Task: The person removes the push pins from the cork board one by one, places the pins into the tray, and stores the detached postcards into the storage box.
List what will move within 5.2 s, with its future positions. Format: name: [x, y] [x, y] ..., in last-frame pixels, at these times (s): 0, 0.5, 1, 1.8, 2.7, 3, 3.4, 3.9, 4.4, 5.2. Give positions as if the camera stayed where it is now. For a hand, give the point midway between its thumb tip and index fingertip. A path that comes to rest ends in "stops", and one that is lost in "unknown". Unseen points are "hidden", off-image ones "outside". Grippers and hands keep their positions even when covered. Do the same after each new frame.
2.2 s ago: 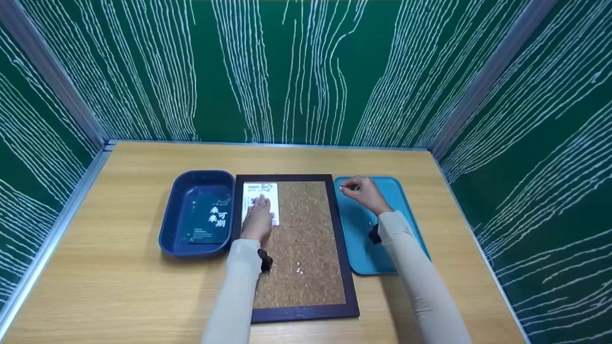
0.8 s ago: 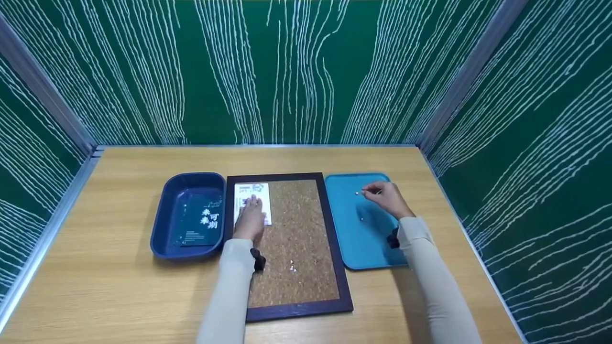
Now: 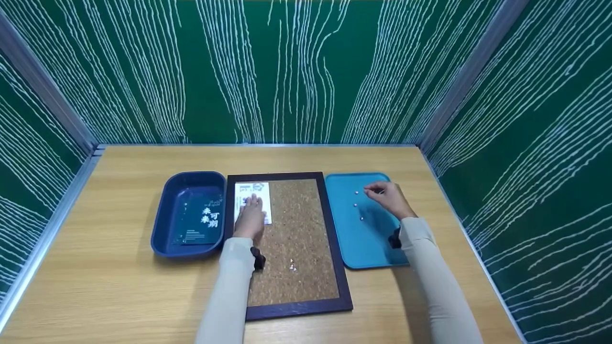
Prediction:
right hand: [376, 188] [375, 187] [372, 182] [356, 172] [310, 177] [301, 182] [293, 187] [289, 191] [288, 192] [286, 194]

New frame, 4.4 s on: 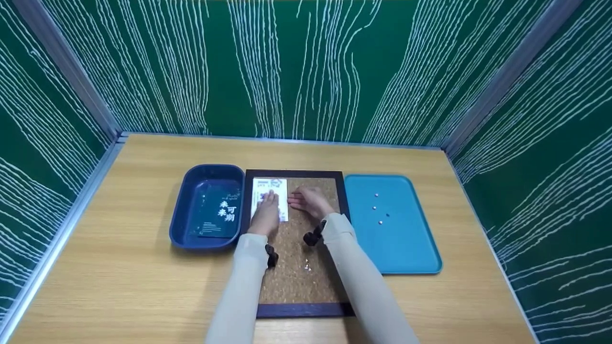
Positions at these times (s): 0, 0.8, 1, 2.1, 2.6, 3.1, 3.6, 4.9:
left hand: [290, 199] [290, 199] [290, 199] [289, 199] [288, 199] [289, 199] [289, 199] [260, 180]

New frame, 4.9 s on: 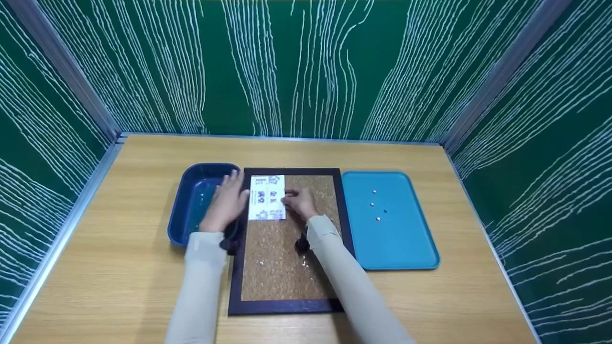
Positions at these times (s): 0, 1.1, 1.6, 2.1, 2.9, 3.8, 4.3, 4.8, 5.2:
white postcard with blue print: [267, 197] [267, 197] [267, 196] [267, 197] [269, 190] [238, 184] [224, 194] [217, 199] [215, 200]
left hand: [257, 178] [186, 199] [185, 203] stops
right hand: [295, 194] [296, 193] [296, 193] [295, 193] [298, 185] [268, 179] [254, 188] [247, 193] [244, 194]

